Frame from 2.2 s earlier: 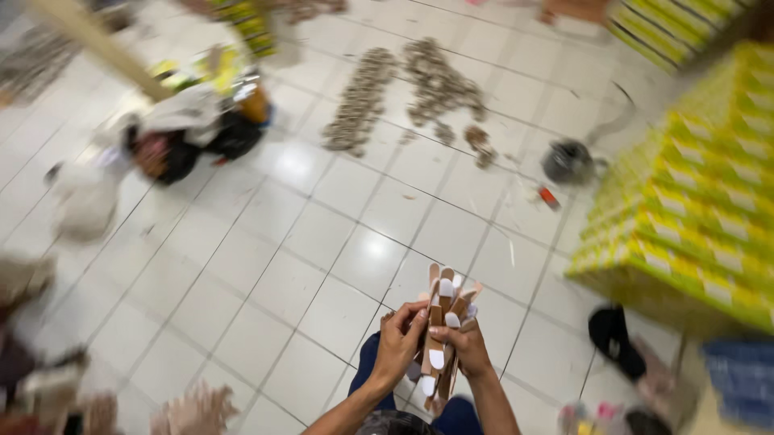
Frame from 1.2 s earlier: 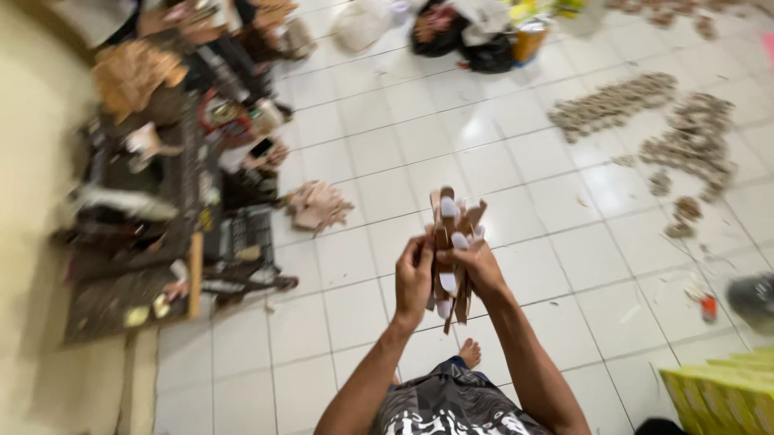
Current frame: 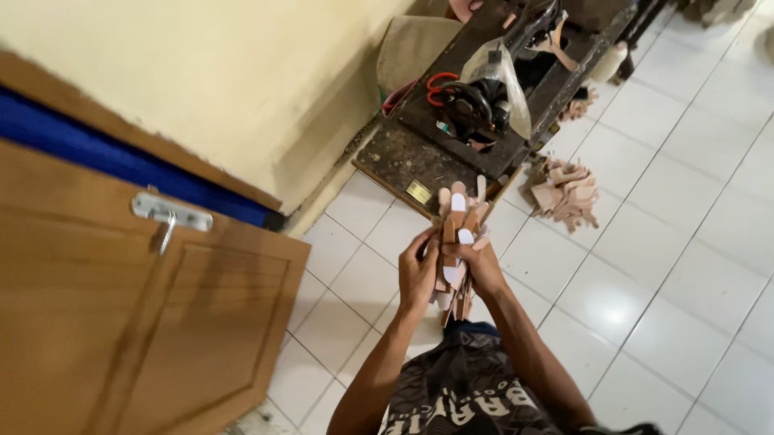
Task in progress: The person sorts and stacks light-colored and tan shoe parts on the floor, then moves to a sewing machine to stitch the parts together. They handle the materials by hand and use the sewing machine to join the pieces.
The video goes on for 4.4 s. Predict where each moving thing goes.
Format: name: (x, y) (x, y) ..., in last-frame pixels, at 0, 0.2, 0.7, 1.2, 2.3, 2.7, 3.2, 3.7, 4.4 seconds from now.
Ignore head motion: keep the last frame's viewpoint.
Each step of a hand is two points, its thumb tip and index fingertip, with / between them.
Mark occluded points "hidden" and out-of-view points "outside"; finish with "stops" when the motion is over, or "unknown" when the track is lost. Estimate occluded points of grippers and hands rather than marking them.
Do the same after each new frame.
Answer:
bundle of brown straps with white tabs: (457, 245) (438, 218) (406, 177) (419, 171) (418, 175) (427, 177) (436, 178) (436, 176) (439, 163)
left hand: (436, 239)/(439, 227) (416, 210)/(420, 203) (395, 160)/(406, 160) (417, 154)/(426, 156) (437, 175)/(443, 188) (432, 170)/(454, 172) (438, 166)/(460, 168) (421, 170)/(449, 174) (423, 166)/(460, 167)
right hand: (448, 248)/(445, 230) (428, 220)/(423, 204) (399, 174)/(407, 164) (414, 166)/(421, 159) (437, 166)/(443, 179) (434, 177)/(440, 215) (425, 187)/(435, 207) (426, 178)/(437, 195) (434, 146)/(454, 173)

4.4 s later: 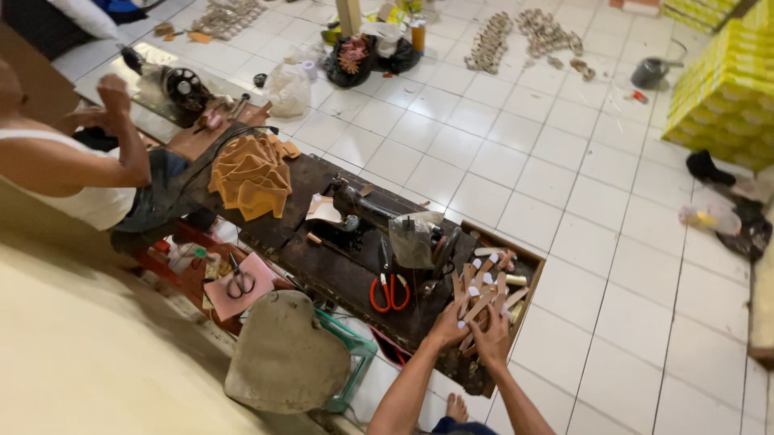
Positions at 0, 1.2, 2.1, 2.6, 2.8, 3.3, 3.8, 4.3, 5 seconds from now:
bundle of brown straps with white tabs: (483, 298) (478, 293) (489, 293) (489, 291) (503, 259) hidden hidden hidden hidden
left hand: (486, 316)/(475, 281) (480, 321)/(473, 284) (477, 297)/(461, 285) (517, 267)/(508, 262) (554, 219)/(546, 215) (664, 117)/(662, 116) (698, 68)/(701, 68) (667, 72)/(676, 78) (559, 97)/(564, 102)
right hand: (460, 308)/(487, 285) (459, 309)/(485, 286) (500, 310)/(493, 299) (566, 244)/(555, 243) (586, 212)/(576, 216) (660, 121)/(649, 124) (688, 84)/(680, 88) (668, 92)/(667, 97) (568, 98)/(566, 99)

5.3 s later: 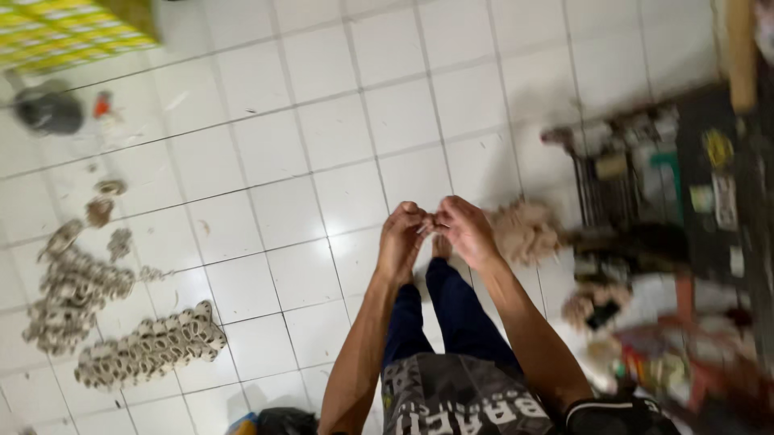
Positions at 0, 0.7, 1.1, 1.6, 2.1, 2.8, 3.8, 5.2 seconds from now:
small stack of pale pink shoe uppers: hidden hidden hidden (518, 246) (504, 254) (538, 244) (532, 251) (518, 255)
left hand: (418, 214)/(416, 212) (470, 319)/(467, 312) (489, 290)/(488, 283) (501, 255)/(500, 244) (501, 250)/(499, 240) (495, 249)/(495, 240) (501, 254)/(499, 245) (505, 252)/(508, 246)
right hand: (449, 200)/(440, 209) (504, 290)/(499, 289) (513, 248)/(522, 236) (503, 250)/(512, 232) (507, 245)/(505, 237) (541, 233)/(544, 232) (534, 244)/(530, 235) (521, 245)/(518, 241)

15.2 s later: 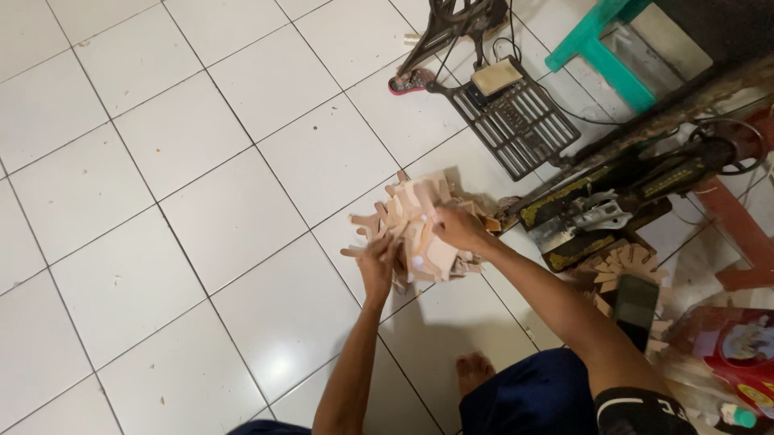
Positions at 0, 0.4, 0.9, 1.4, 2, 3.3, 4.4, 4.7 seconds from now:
small stack of pale pink shoe uppers: (432, 236) (442, 226) (424, 227) (448, 233) hidden hidden hidden hidden
pale pink shoe upper piece: hidden hidden hidden (401, 231) (401, 231) (337, 242) (376, 235) (398, 241)
left hand: (399, 235)/(391, 225) (401, 207)/(400, 205) (372, 181)/(367, 167) (404, 256)/(390, 233) (398, 265)/(397, 247) (336, 253)/(341, 245) (380, 243)/(374, 234) (390, 243)/(376, 226)
right hand: (421, 222)/(429, 214) (431, 196)/(434, 186) (421, 189)/(423, 178) (415, 193)/(419, 188) (408, 218)/(409, 199) (395, 227)/(408, 211) (409, 241)/(403, 208) (414, 248)/(410, 215)

